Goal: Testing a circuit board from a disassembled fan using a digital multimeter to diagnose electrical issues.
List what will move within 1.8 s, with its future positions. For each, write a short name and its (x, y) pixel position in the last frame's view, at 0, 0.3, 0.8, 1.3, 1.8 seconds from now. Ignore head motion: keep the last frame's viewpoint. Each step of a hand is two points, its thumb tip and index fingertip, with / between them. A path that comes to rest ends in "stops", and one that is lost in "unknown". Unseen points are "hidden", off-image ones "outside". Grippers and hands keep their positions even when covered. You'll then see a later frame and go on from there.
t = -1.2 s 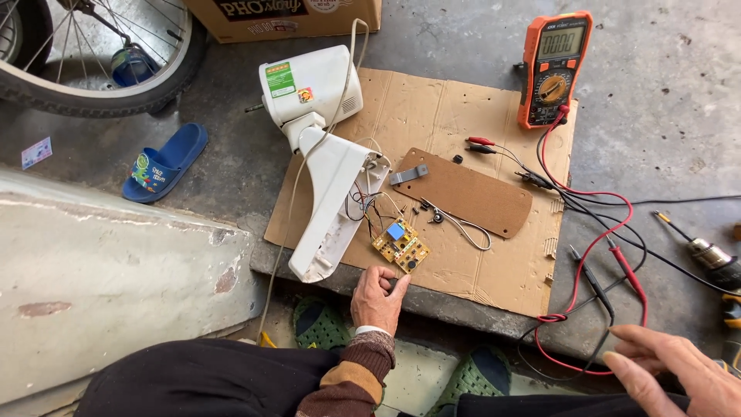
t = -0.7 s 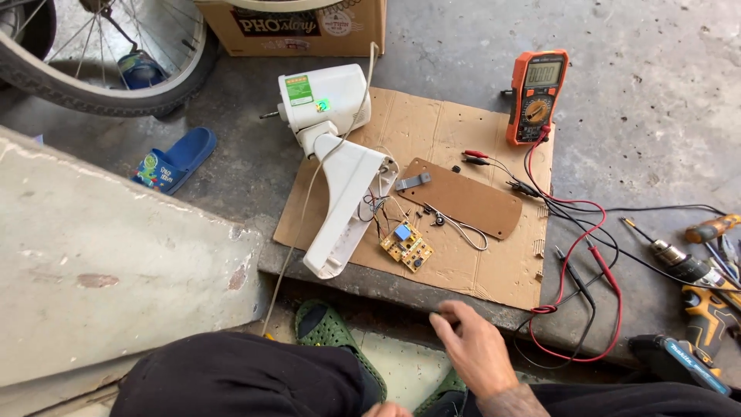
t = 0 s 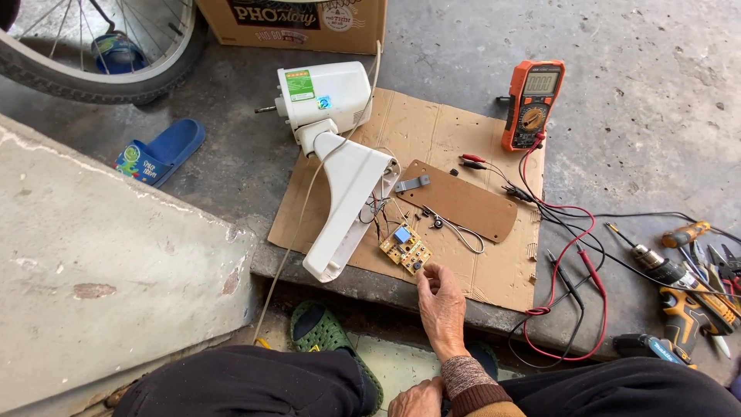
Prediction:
left hand: (445, 397)/(441, 393) (453, 399)/(435, 392) (458, 402)/(446, 393) stops
right hand: (420, 276)/(424, 271) (423, 278)/(430, 268) (413, 277)/(437, 250) (412, 279)/(427, 260) (424, 273)/(431, 271)

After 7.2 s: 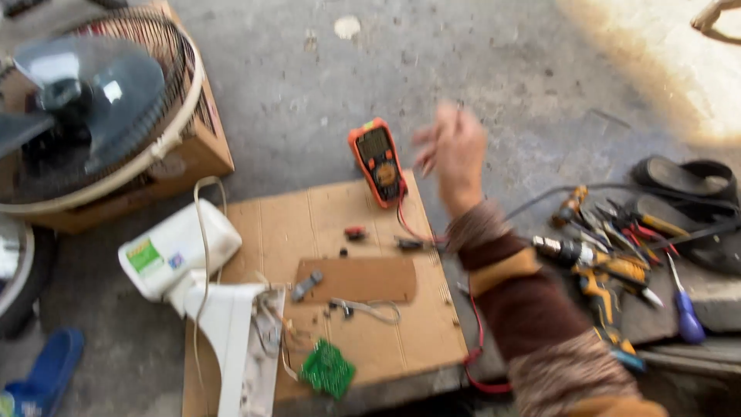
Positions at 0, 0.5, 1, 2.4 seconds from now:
red multimeter probe: hidden (497, 298) (511, 305) (366, 409)
black multimeter probe: hidden (487, 324) hidden outside
right hand: (443, 111)/(431, 125) (505, 298)/(514, 322) (513, 324)/(520, 321) outside/(358, 393)

